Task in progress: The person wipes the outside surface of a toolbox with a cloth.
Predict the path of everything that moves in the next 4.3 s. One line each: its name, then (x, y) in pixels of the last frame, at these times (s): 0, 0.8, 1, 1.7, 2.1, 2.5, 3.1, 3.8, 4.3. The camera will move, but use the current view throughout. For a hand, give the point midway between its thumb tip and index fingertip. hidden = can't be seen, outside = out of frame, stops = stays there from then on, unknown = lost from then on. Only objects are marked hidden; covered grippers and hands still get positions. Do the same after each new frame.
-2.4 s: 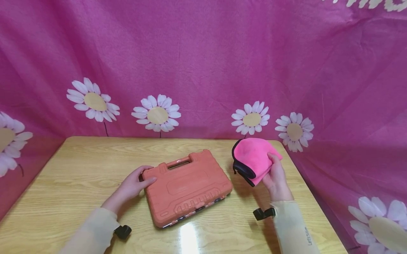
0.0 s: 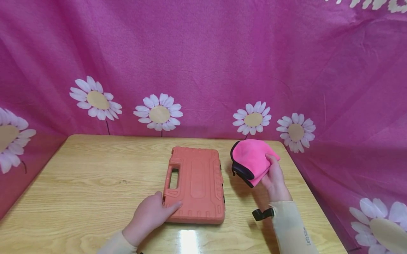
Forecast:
pink cloth with black trim: (252, 162) (251, 162) (251, 162) (253, 163) (256, 175) (260, 189) (247, 200) (200, 207) (187, 216)
left hand: (178, 200) (180, 198) (180, 197) (174, 185) (173, 172) (173, 166) (175, 167) stops
right hand: (264, 151) (263, 151) (262, 151) (264, 152) (267, 162) (268, 175) (251, 189) (192, 215) (176, 224)

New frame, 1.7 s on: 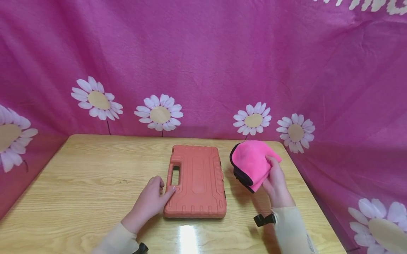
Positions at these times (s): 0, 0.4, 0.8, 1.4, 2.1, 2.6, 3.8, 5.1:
pink cloth with black trim: (252, 164) (256, 175) (259, 189) (247, 200) (200, 207) (188, 216) (203, 219) (228, 220)
left hand: (175, 185) (174, 172) (173, 166) (176, 167) stops
right hand: (264, 152) (266, 162) (268, 176) (251, 189) (192, 215) (176, 224) (196, 229) (218, 231)

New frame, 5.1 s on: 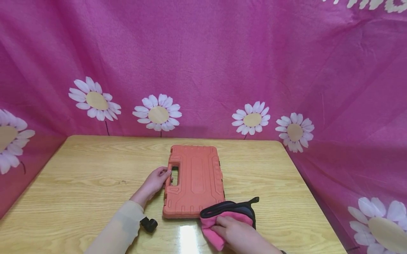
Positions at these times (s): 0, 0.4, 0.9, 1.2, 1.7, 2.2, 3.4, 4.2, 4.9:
pink cloth with black trim: (227, 220) (230, 220) (228, 218) (242, 221) (240, 188) (244, 159) (250, 161) stops
left hand: (175, 169) (175, 169) (175, 169) (175, 169) (175, 169) (175, 169) (173, 168) (193, 192) (189, 191)
right hand: (217, 231) (220, 230) (227, 229) (240, 211) (245, 175) (257, 146) (265, 151) stops

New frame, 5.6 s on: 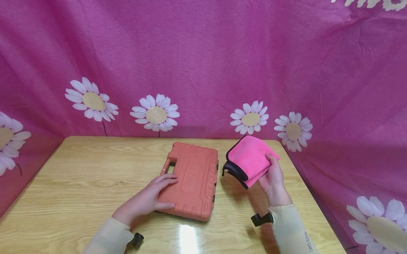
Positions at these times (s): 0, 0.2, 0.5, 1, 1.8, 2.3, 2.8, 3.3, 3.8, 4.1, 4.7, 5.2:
left hand: (181, 188) (179, 182) (173, 180) (170, 187) (170, 178) (171, 174) (171, 171) (163, 171) (162, 182) (166, 187) (164, 180) (161, 173)

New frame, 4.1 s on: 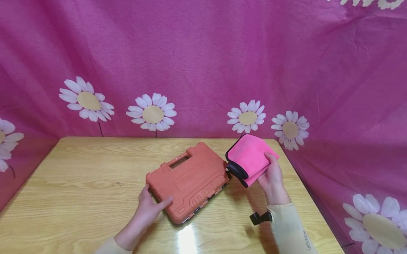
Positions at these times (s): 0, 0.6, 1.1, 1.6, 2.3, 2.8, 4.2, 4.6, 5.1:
left hand: (163, 187) (161, 180) (158, 173) (157, 168) (158, 165) (158, 165) (195, 150) (192, 153) (190, 152)

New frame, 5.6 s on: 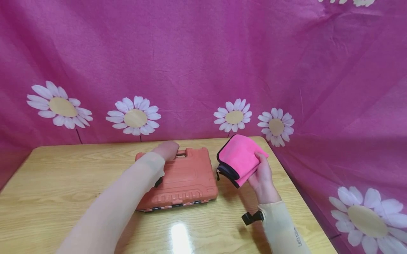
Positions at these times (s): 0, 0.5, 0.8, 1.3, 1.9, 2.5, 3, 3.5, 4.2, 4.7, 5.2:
orange and black plastic toolbox: (176, 179) (174, 170) (173, 165) (173, 157) (173, 158) (173, 173) (175, 186) (175, 189) (176, 192) stops
left hand: (178, 154) (180, 141) (179, 137) (180, 135) (184, 145) (186, 175) (187, 200) (187, 208) (189, 214) (189, 207) (149, 172)

